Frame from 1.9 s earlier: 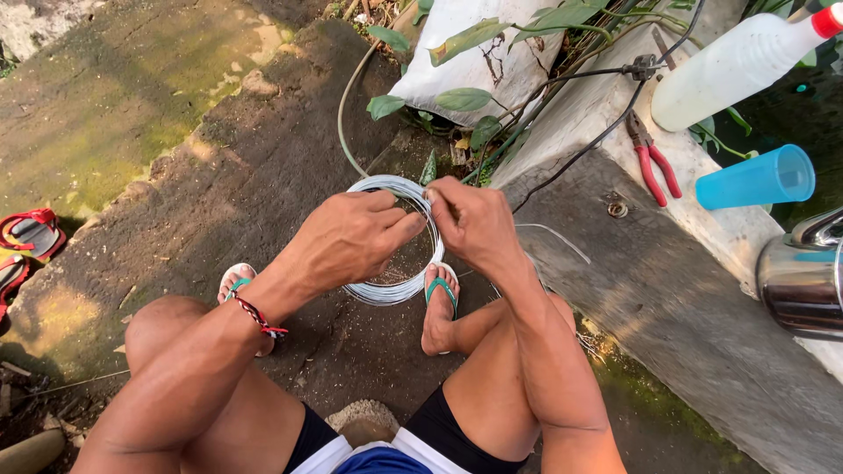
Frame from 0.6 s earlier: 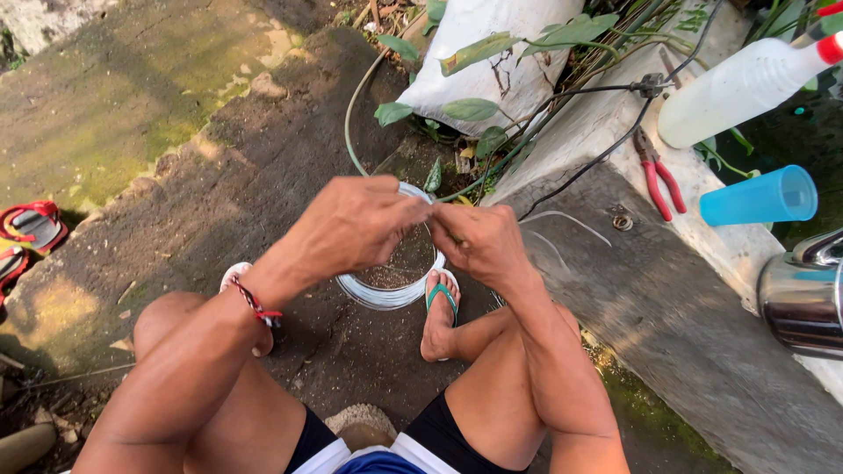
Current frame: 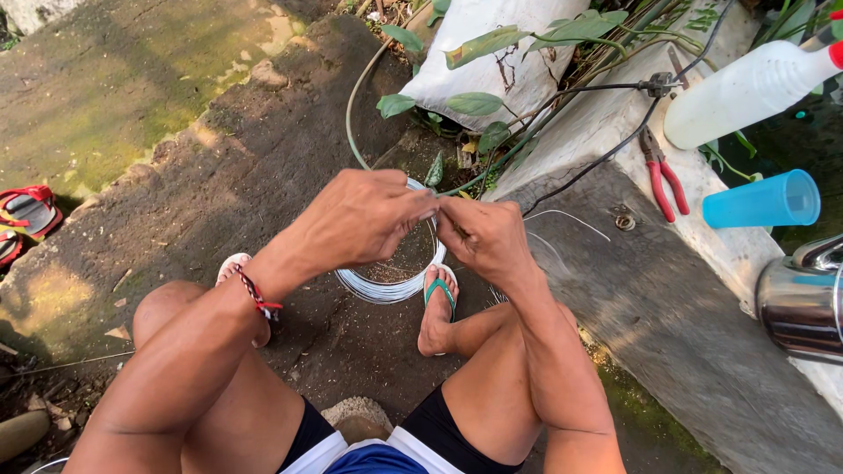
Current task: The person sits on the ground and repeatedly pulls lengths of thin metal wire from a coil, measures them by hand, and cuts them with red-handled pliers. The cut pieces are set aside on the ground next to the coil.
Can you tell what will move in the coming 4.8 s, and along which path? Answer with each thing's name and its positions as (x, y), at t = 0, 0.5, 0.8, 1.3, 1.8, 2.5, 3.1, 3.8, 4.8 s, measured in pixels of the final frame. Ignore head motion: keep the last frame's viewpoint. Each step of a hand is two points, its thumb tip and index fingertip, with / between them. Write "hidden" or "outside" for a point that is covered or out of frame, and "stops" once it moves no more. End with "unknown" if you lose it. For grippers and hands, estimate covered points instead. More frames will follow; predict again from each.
length of thin metal wire: (529, 217) (534, 231) (521, 217) (530, 232) (524, 233) (531, 230) (523, 236) (517, 226) (519, 235)
left hand: (407, 222)/(425, 205) (419, 230)/(427, 214) (420, 202)/(421, 197) (403, 233)/(416, 214) (398, 226)/(414, 205) (418, 217)/(420, 205) (435, 201)/(432, 208) (421, 201)/(408, 205) (424, 215)/(421, 203)
right hand: (442, 215)/(441, 212) (453, 204)/(452, 199) (441, 220)/(438, 216) (445, 204)/(447, 200) (433, 218)/(431, 208) (443, 208)/(444, 200) (451, 196)/(449, 192) (436, 217)/(434, 211) (440, 203)/(439, 198)

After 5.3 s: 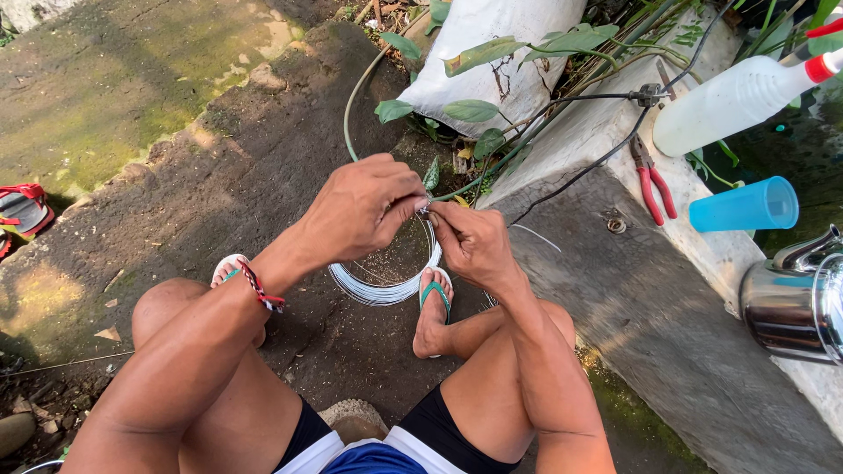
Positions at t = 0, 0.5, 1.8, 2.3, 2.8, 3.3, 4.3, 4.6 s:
length of thin metal wire: (514, 225) (439, 202) (437, 253) (434, 252) (441, 298) (453, 291) (456, 279) (432, 225)
left hand: (420, 205)/(416, 198) (428, 216)/(421, 207) (419, 205)/(429, 202) (427, 208)/(430, 211) (423, 205)/(429, 201) (420, 196)/(416, 208) (424, 228)/(412, 221) (425, 240)/(433, 208)
right hand: (432, 215)/(430, 208) (448, 204)/(445, 203) (459, 205)/(449, 227) (454, 207)/(451, 232) (442, 213)/(445, 238) (443, 213)/(441, 239) (437, 220)/(436, 248) (447, 224)/(438, 240)

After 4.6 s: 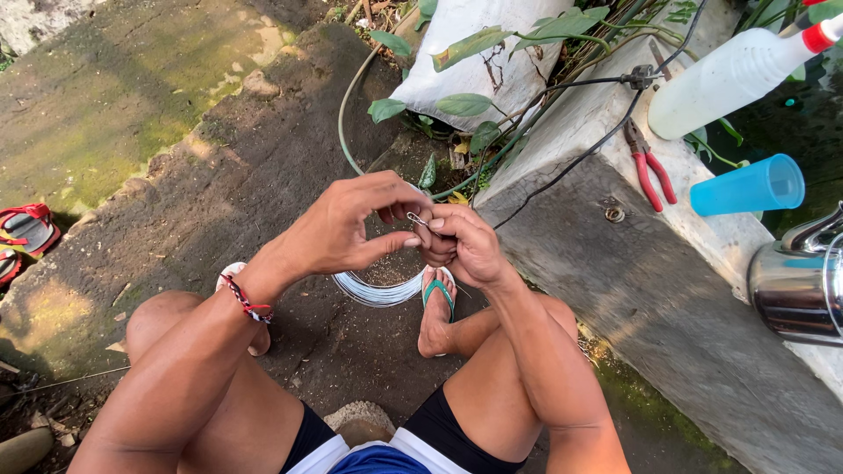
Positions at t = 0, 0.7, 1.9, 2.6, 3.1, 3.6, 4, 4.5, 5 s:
length of thin metal wire: (421, 224) (422, 222) (417, 224) (414, 225) (423, 216) (417, 210) (423, 213) (511, 239) (433, 213)
left hand: (413, 240)/(419, 206) (411, 225)/(401, 212) (406, 237)/(401, 224) (408, 215)/(398, 221) (412, 203)/(412, 211) (400, 196)/(399, 195) (410, 214)/(409, 194) (413, 213)/(418, 201) (409, 224)/(422, 208)
right hand: (438, 221)/(429, 238) (420, 227)/(427, 207) (418, 229)/(419, 219) (418, 238)/(418, 229) (425, 219)/(428, 205) (429, 214)/(419, 222) (429, 218)/(424, 223) (430, 218)/(433, 212) (439, 212)/(439, 214)

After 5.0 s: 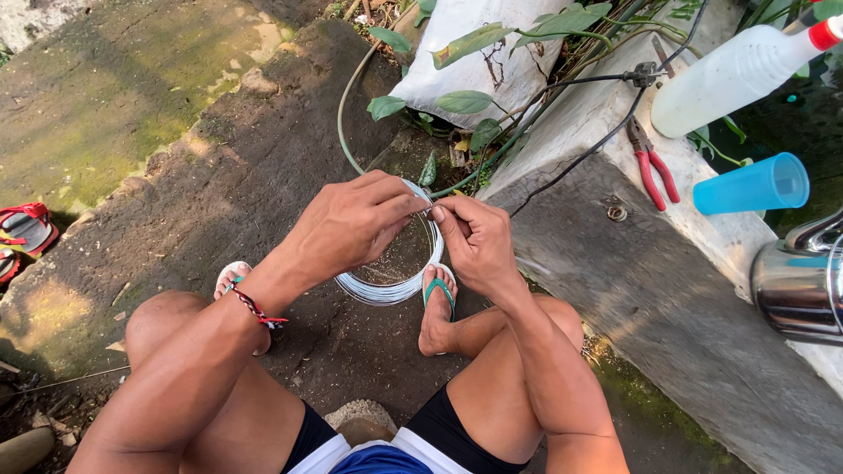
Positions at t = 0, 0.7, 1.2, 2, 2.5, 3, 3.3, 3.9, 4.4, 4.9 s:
length of thin metal wire: (429, 209) (506, 240) (514, 254) (511, 220) (510, 229) (499, 214) (477, 200) (470, 204) (370, 198) (367, 169)
left hand: (406, 221)/(418, 204) (413, 218)/(410, 207) (403, 219)/(420, 200) (416, 229)/(411, 226) (409, 219)/(409, 227) (402, 225)/(395, 233) (369, 210)/(372, 210) (383, 220)/(386, 224) (352, 210)/(360, 200) (307, 153)/(319, 144)
right hand: (436, 208)/(436, 210) (425, 215)/(426, 212) (432, 209)/(428, 209) (426, 224)/(430, 223) (424, 220)/(426, 217) (414, 233)/(419, 228) (385, 219)/(392, 211) (391, 223)/(394, 220) (374, 208)/(380, 205) (415, 193)/(419, 193)

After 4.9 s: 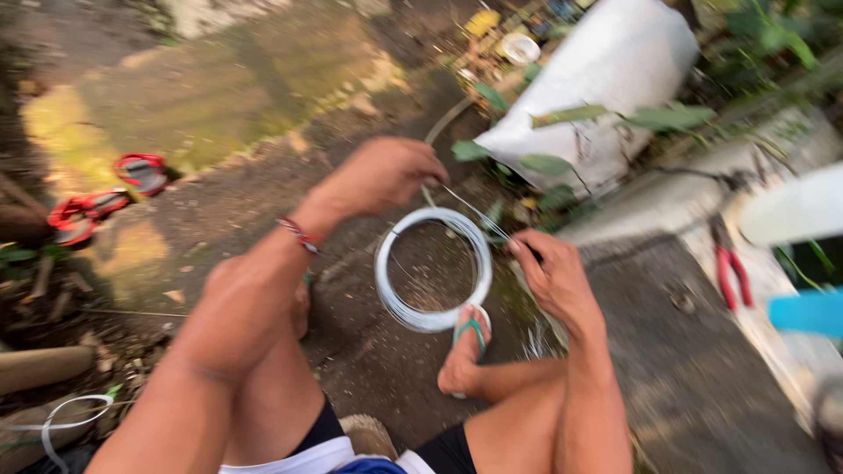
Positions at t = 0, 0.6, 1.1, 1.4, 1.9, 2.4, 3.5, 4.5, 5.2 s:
red-handled pliers: (727, 258) (727, 258) (727, 258) (727, 258) (727, 258) hidden (626, 248) (486, 273) (504, 267)
length of thin metal wire: (476, 211) (460, 178) (434, 147) (437, 162) (495, 246) (329, 261) (356, 248) (484, 228) (496, 238)
left hand: (430, 185)/(442, 179) (397, 121)/(400, 120) (342, 76)/(344, 79) (370, 118)/(397, 88) (484, 258)/(486, 246) (476, 242)/(475, 236) (474, 235)/(475, 229) (480, 222)/(482, 215) (487, 239)/(490, 232)
right hand: (513, 243)/(514, 243) (519, 238)/(515, 251) (507, 233)/(500, 242) (509, 235)/(503, 240) (491, 257)/(491, 257) (681, 239)/(715, 227) (598, 260)/(593, 245) (473, 271)/(450, 260) (491, 263)/(466, 265)

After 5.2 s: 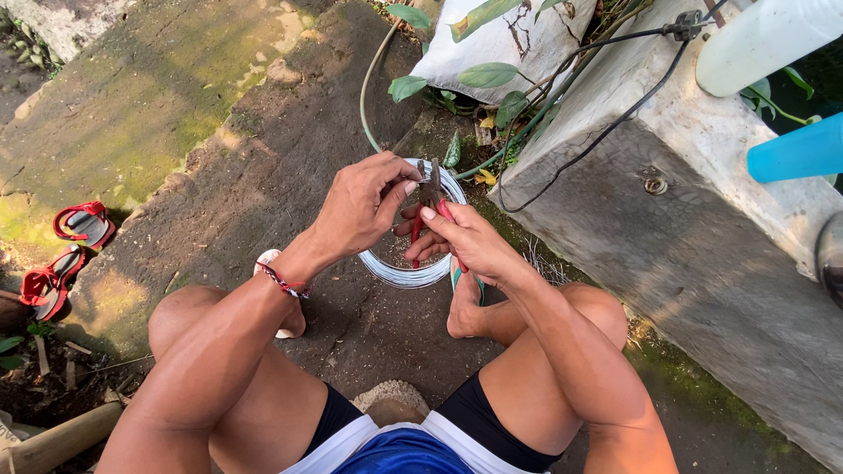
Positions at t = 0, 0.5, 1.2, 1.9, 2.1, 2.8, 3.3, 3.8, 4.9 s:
red-handled pliers: (432, 211) (432, 212) (445, 202) (441, 204) (440, 206) (566, 148) (626, 134) (694, 118) (694, 118)
length of thin metal wire: (419, 182) (422, 185) (315, 236) (324, 227) (323, 244) (394, 135) (418, 160) (427, 172) (421, 173)
left hand: (410, 185)/(411, 178) (413, 190)/(415, 182) (422, 205)/(426, 193) (423, 199)/(423, 189) (421, 198)/(420, 189) (385, 141)/(386, 141) (413, 166)/(415, 168) (415, 168)/(420, 173) (415, 170)/(412, 176)
right hand: (427, 210)/(406, 218) (424, 210)/(411, 227) (422, 208)/(431, 226) (423, 199)/(429, 203) (423, 205)/(428, 209) (562, 144)/(548, 153) (625, 113)/(663, 83) (436, 173)/(430, 170) (426, 177)/(421, 186)

